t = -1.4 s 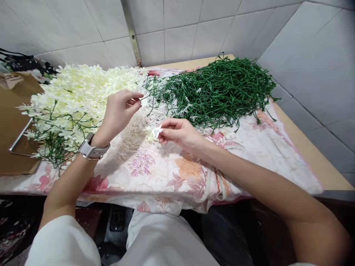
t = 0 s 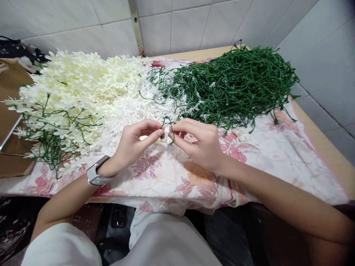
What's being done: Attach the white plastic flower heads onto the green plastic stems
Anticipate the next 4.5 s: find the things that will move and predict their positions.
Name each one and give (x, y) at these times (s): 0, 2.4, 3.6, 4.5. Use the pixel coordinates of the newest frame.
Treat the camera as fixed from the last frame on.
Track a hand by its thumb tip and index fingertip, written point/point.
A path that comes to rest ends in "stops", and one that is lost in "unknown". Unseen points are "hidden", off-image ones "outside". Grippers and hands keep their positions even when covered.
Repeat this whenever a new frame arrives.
forked green plastic stem: (169, 127) (157, 157) (166, 132) (161, 131)
white plastic flower head: (168, 134) (176, 162) (173, 129) (167, 134)
right hand: (173, 133)/(169, 137) (179, 166)/(175, 161) (178, 130)/(178, 135) (173, 131)/(171, 135)

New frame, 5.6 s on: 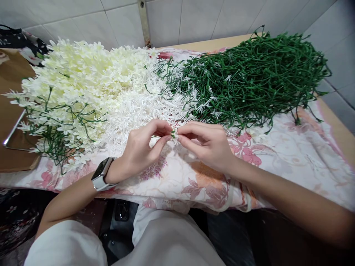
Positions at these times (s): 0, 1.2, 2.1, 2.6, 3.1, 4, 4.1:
forked green plastic stem: (172, 134) (170, 165) stops
white plastic flower head: (174, 140) (184, 163) stops
white plastic flower head: hidden hidden (174, 135) (161, 119) (158, 119) (160, 120) (161, 120)
left hand: (167, 138)/(171, 133) (176, 154)/(176, 152) (176, 133)/(172, 128) (161, 120)/(158, 113) (155, 117)/(153, 109) (160, 122)/(157, 113) (160, 122)/(157, 113)
right hand: (181, 136)/(177, 140) (181, 132)/(178, 131) (180, 138)/(177, 137) (195, 115)/(188, 116) (192, 127)/(195, 130) (191, 129)/(194, 132) (194, 127)/(195, 132)

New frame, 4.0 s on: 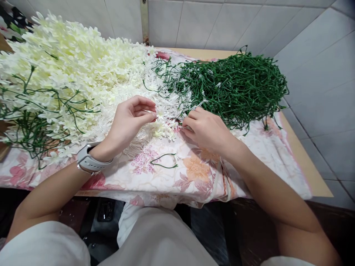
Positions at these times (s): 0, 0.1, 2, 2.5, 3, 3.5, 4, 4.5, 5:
white plastic flower head: (158, 115) (159, 115) (172, 129) (172, 125) (173, 126) (171, 130) (172, 129) (170, 130) (169, 130)
right hand: (185, 127)/(187, 130) (187, 125)/(188, 130) (175, 125)/(177, 125) (176, 124)/(173, 121) (176, 124)/(177, 122) (173, 129)/(178, 123) (179, 129)/(172, 132) (176, 131)/(174, 131) (174, 134)/(173, 134)

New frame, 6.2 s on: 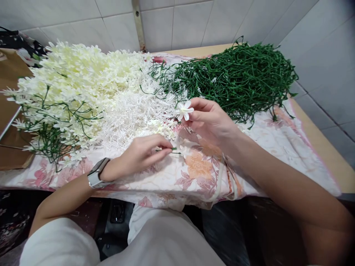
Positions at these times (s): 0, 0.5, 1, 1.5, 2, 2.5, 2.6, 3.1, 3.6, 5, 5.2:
forked green plastic stem: (171, 151) (162, 138) (157, 142) (157, 143) (159, 146) (160, 149) (160, 149) (159, 151) (158, 144) hidden (70, 85)
white plastic flower head: (183, 153) (175, 149) (168, 144) (169, 145) (165, 150) (164, 150) (164, 150) (164, 152) (167, 146) (130, 108) (81, 92)
white plastic flower head: (185, 110) (170, 127) (164, 129) (164, 130) (162, 135) (161, 139) (162, 139) (160, 141) (163, 135) (122, 99) (73, 82)
left hand: (170, 152)/(172, 151) (163, 134)/(165, 130) (162, 133)/(158, 126) (162, 136)/(159, 130) (156, 139)/(159, 136) (151, 143)/(158, 141) (150, 144)/(157, 143) (151, 144)/(154, 146) (160, 136)/(154, 132) (112, 95)/(103, 100) (72, 82)/(58, 77)
right hand: (184, 116)/(186, 110) (175, 128)/(174, 133) (173, 131)/(169, 136) (173, 131)/(170, 136) (168, 135)/(165, 140) (167, 140)/(165, 142) (167, 140)/(165, 143) (166, 142)/(165, 145) (168, 135)/(167, 136) (178, 128)/(178, 122) (176, 126)/(174, 125)

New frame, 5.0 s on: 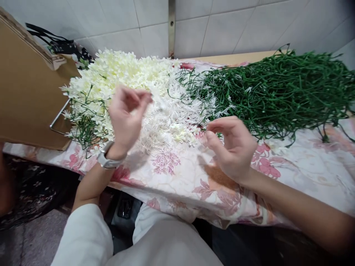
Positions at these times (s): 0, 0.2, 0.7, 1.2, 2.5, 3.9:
white plastic flower head: (161, 109) (116, 91) hidden hidden hidden hidden
white plastic flower head: (157, 100) (113, 82) hidden hidden hidden hidden
left hand: (149, 96)/(141, 100) (112, 82)/(102, 78) (162, 106)/(164, 101) (184, 136)/(186, 133) (185, 124)/(184, 118) (186, 124)/(183, 120)
right hand: (207, 135)/(208, 128) (204, 132)/(201, 131) (217, 118)/(214, 118) (201, 129)/(200, 129) (192, 141)/(192, 139) (192, 138)/(198, 137)

